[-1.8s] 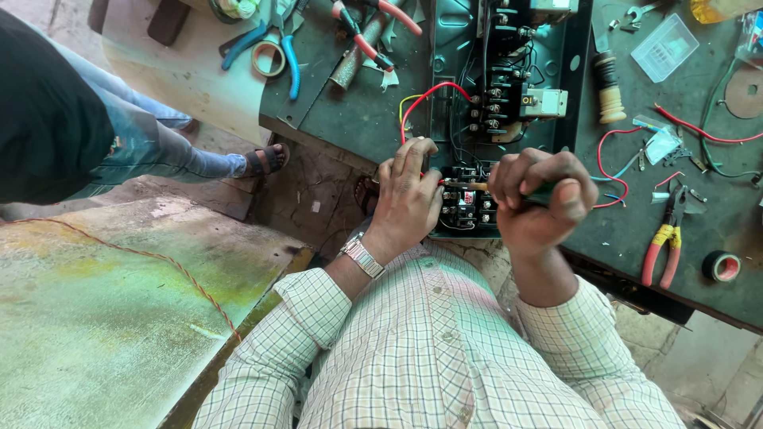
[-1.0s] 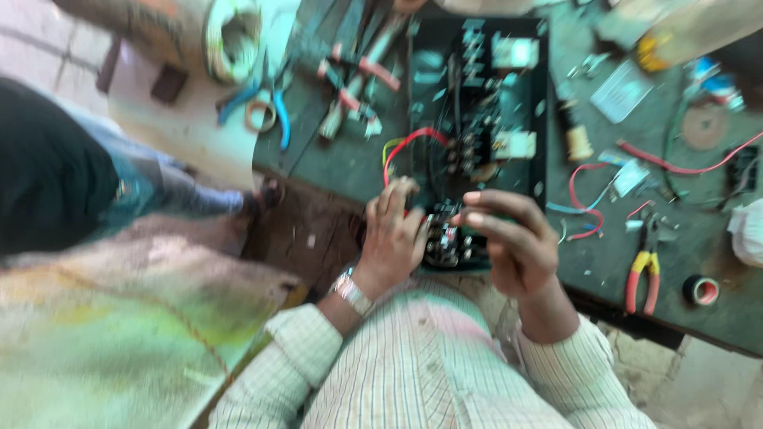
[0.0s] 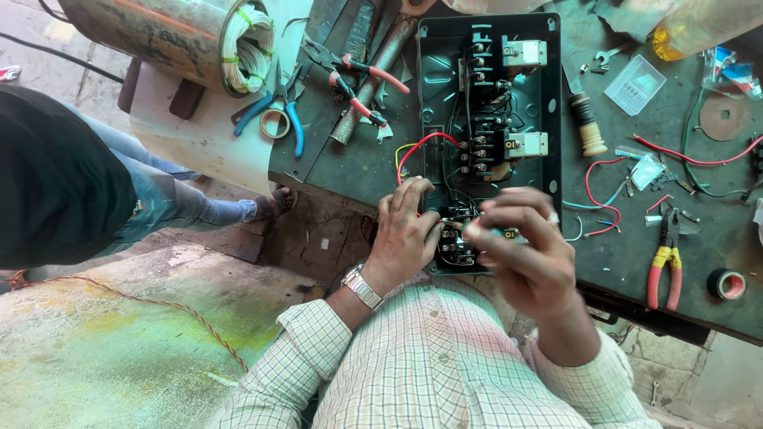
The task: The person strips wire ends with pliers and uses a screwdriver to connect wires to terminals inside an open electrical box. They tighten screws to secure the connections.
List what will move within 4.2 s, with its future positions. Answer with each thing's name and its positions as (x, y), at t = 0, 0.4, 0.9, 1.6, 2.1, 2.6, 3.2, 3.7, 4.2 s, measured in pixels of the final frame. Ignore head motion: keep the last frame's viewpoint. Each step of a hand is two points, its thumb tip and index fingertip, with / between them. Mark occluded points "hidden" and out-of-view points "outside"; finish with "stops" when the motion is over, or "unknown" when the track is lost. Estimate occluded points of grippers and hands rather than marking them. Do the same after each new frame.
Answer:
green-handled screwdriver: (486, 229) (479, 228) (469, 236) (495, 231) (495, 226) (493, 238) (486, 234) (496, 228) (504, 223)
arched red wire: (411, 149) (411, 153) (410, 156) (412, 154) (413, 158) (414, 157) (409, 158) (413, 159) (430, 148)
left hand: (440, 227)/(435, 222) (442, 233)/(435, 227) (444, 237)/(438, 231) (448, 232)/(441, 229) (453, 235)/(442, 232) (452, 233)/(441, 232) (451, 233)/(439, 234) (425, 136)/(424, 131) (438, 115)/(436, 111)
right hand: (474, 250)/(470, 228) (485, 242)/(485, 233) (500, 271)/(496, 274) (545, 253)/(520, 259) (532, 222)/(516, 241) (490, 251)/(475, 249) (541, 234)/(519, 237) (490, 240)/(492, 232) (429, 194)/(429, 179)

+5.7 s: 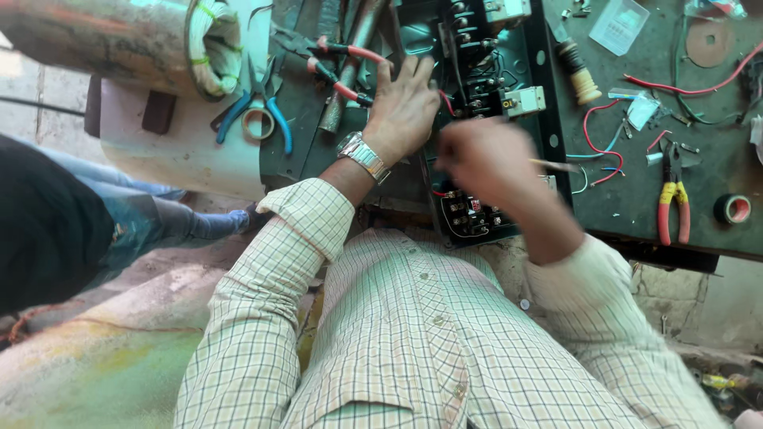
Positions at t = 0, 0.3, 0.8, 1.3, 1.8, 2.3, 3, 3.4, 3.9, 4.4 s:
green-handled screwdriver: (533, 162) (641, 204) (676, 165) (644, 173) (621, 170) stops
arched red wire: (439, 119) (427, 132) (391, 158) stops
wavy red wire: (590, 143) (590, 143) (590, 143) (590, 143) (602, 172) (537, 210) (447, 226) (424, 177) (429, 186) (628, 137)
left hand: (426, 107)/(426, 107) (419, 131)/(423, 105) (439, 235)/(427, 214) (481, 240)/(474, 221) (512, 239)/(510, 220) (529, 273)/(533, 256) (449, 302)/(449, 296) (412, 237)/(419, 234) (420, 230)/(421, 221) (436, 234)/(445, 213)
right hand: (446, 164)/(452, 157) (640, 149)/(650, 139) (730, 175)/(714, 169) (640, 213)/(638, 197) (618, 190)/(617, 180) (535, 236)/(532, 224) (469, 201)/(442, 194) (416, 149)/(408, 131) (417, 144)/(419, 139) (652, 132)/(664, 120)

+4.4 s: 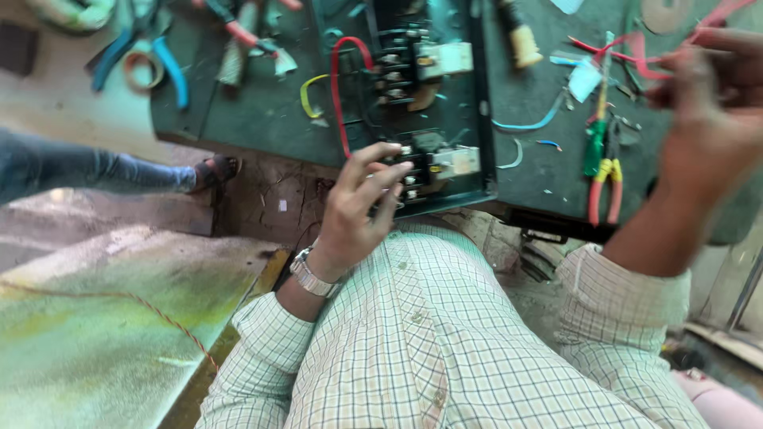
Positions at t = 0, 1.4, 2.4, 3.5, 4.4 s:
wavy red wire: (640, 60) (591, 65) stops
light blue wire: (533, 126) (553, 111) (362, 131) (359, 125) (423, 150)
left hand: (402, 184)/(411, 160) (359, 163)/(358, 143) (375, 185)/(354, 154) (374, 187)/(375, 181) (422, 160)/(424, 139)
right hand: (672, 51)/(690, 35) (550, 117)/(553, 107) (383, 115)/(376, 99) (385, 87)/(372, 87) (436, 150)/(452, 122)

